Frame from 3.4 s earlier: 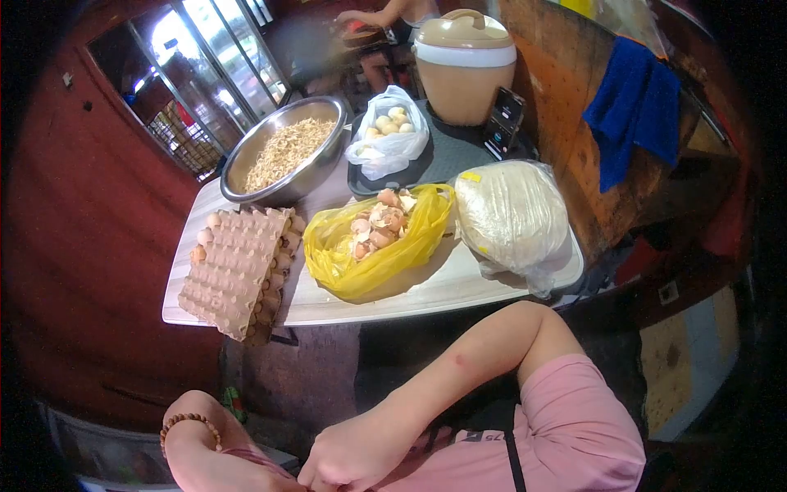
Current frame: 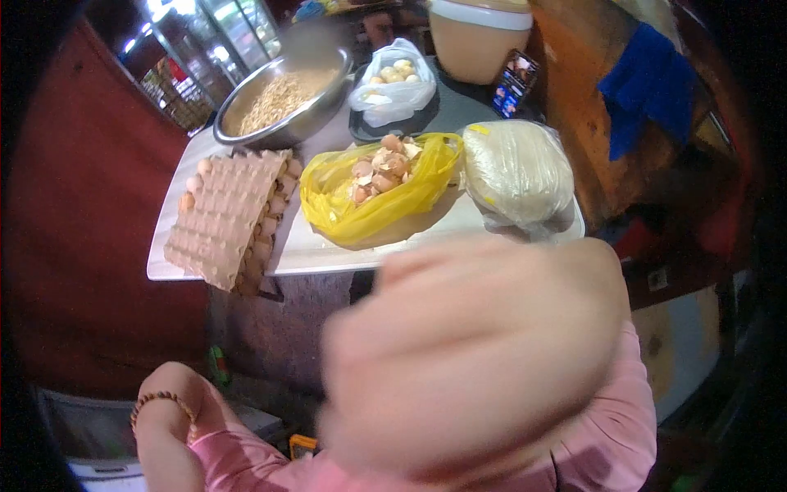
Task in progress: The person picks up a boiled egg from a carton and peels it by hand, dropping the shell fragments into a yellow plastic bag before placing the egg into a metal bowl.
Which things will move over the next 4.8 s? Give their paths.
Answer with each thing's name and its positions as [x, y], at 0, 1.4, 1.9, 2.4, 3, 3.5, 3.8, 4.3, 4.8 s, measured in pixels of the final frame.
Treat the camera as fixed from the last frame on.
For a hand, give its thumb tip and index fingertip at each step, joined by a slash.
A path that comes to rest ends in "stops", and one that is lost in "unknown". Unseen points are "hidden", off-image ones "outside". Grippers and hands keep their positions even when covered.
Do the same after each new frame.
brown boiled egg: [187, 202] [187, 202] [187, 202] [187, 202] [183, 186] [178, 164] [277, 202] [415, 272] [498, 202]
right hand: [440, 491]/[407, 448] [458, 459]/[375, 469] [413, 448]/[339, 453] [454, 489]/outside [544, 228]/[449, 299] [472, 276]/[426, 277] [401, 412]/[388, 394] [405, 298]/[382, 278] [466, 230]/[510, 166]

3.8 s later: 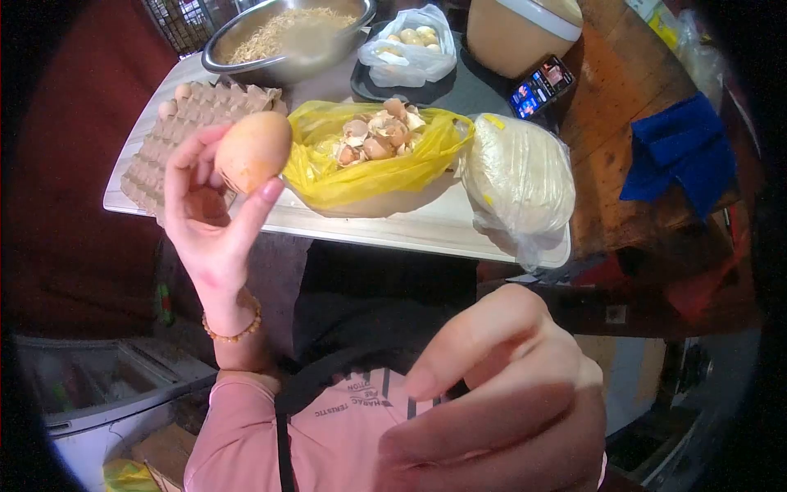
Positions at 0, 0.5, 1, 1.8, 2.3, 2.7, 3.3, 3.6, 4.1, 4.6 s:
brown boiled egg: [253, 151] [431, 290] [525, 217] [422, 213] [418, 222] [406, 217] [356, 91] [363, 97] [354, 107] [347, 102]
left hand: [274, 179]/[214, 122] [416, 339]/[410, 230] [431, 488]/[448, 491] [270, 201]/[268, 187] [160, 366]/[180, 367] [325, 212]/[337, 204] [337, 75]/[369, 79] [350, 83]/[372, 86] [339, 91]/[361, 98] [338, 93]/[358, 88]
right hand: outside [402, 316]/[393, 303] [478, 239]/[544, 180] [419, 223]/[432, 189] [410, 235]/[421, 202] [403, 228]/[413, 190] [341, 109]/[342, 58] [350, 110]/[355, 67] [342, 116]/[347, 70] [351, 112]/[359, 74]

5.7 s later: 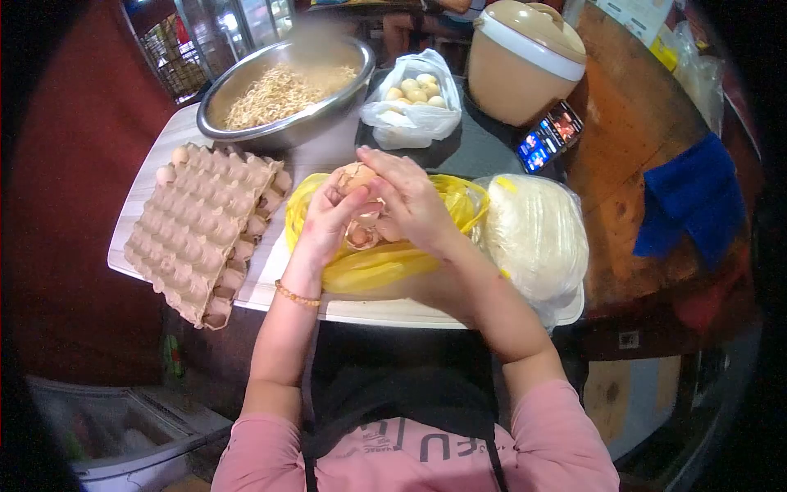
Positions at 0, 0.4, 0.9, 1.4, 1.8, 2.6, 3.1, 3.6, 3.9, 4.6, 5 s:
left hand: [362, 184]/[367, 163] [362, 188]/[369, 166] [364, 190]/[370, 167] [363, 187]/[364, 163] [335, 175]/[352, 152] [347, 182]/[356, 166] [357, 185]/[358, 172] [362, 191]/[364, 166] [356, 187]/[358, 160] [359, 187]/[360, 167] [366, 193]/[362, 174]
right hand: [374, 180]/[364, 151] [386, 175]/[382, 163] [382, 181]/[384, 172] [395, 166]/[398, 165] [401, 160]/[402, 158] [380, 177]/[374, 161] [386, 175]/[389, 171] [398, 162]/[403, 161] [402, 159]/[399, 159] [385, 164]/[371, 173] [390, 167]/[385, 170]

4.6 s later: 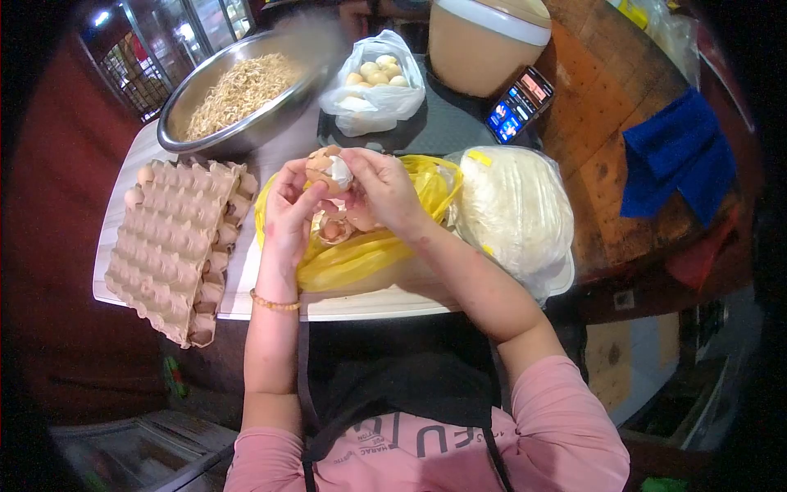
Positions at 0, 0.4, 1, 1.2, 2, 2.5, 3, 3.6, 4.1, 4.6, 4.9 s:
brown boiled egg: [328, 173] [334, 175] [336, 168] [332, 167] [337, 175] [339, 176] [343, 175] [310, 165] [332, 168] [337, 169] [341, 171]
left hand: [321, 180]/[321, 159] [329, 185]/[324, 165] [329, 179]/[328, 154] [333, 182]/[327, 154] [336, 187]/[331, 159] [339, 188]/[331, 163] [341, 192]/[336, 156] [304, 181]/[307, 145] [339, 188]/[317, 147] [341, 191]/[324, 147] [343, 191]/[334, 151]
right hand: [346, 152]/[333, 163] [352, 154]/[348, 158] [363, 143]/[362, 147] [361, 145]/[362, 149] [343, 161]/[336, 148] [348, 165]/[349, 152] [369, 139]/[368, 140] [357, 149]/[358, 149] [342, 156]/[336, 159] [355, 152]/[350, 155] [363, 147]/[362, 149]

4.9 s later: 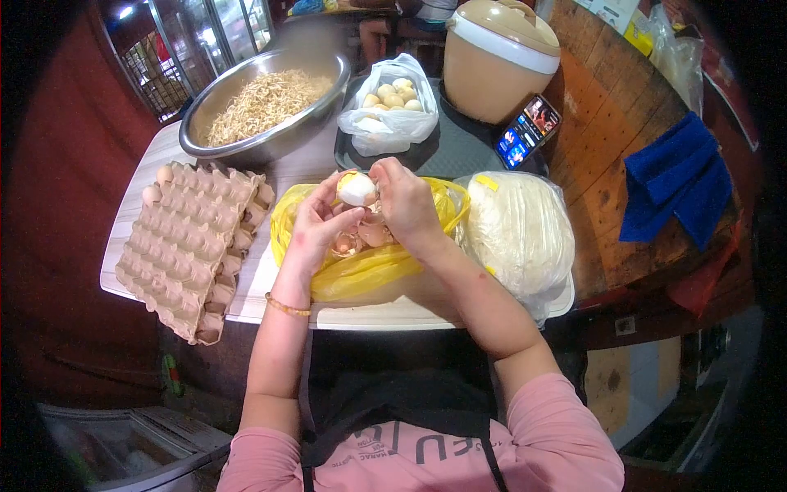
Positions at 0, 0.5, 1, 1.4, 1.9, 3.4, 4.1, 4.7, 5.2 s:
brown boiled egg: [357, 188] [335, 187] [348, 195] [343, 192] [345, 192] [345, 193] [354, 198] [348, 194] [356, 198]
left hand: [358, 207]/[351, 169] [329, 182]/[335, 166] [352, 194]/[346, 183] [338, 188]/[340, 180] [335, 188]/[334, 176] [339, 192]/[348, 181] [352, 198]/[356, 184] [348, 199]/[346, 175] [351, 203]/[352, 180]
right hand: [378, 167]/[377, 169] [366, 174]/[366, 172] [361, 180]/[362, 175] [374, 169]/[374, 169] [363, 180]/[361, 179] [354, 187]/[355, 170] [372, 177]/[374, 174] [358, 183]/[356, 172] [371, 176]/[381, 178]

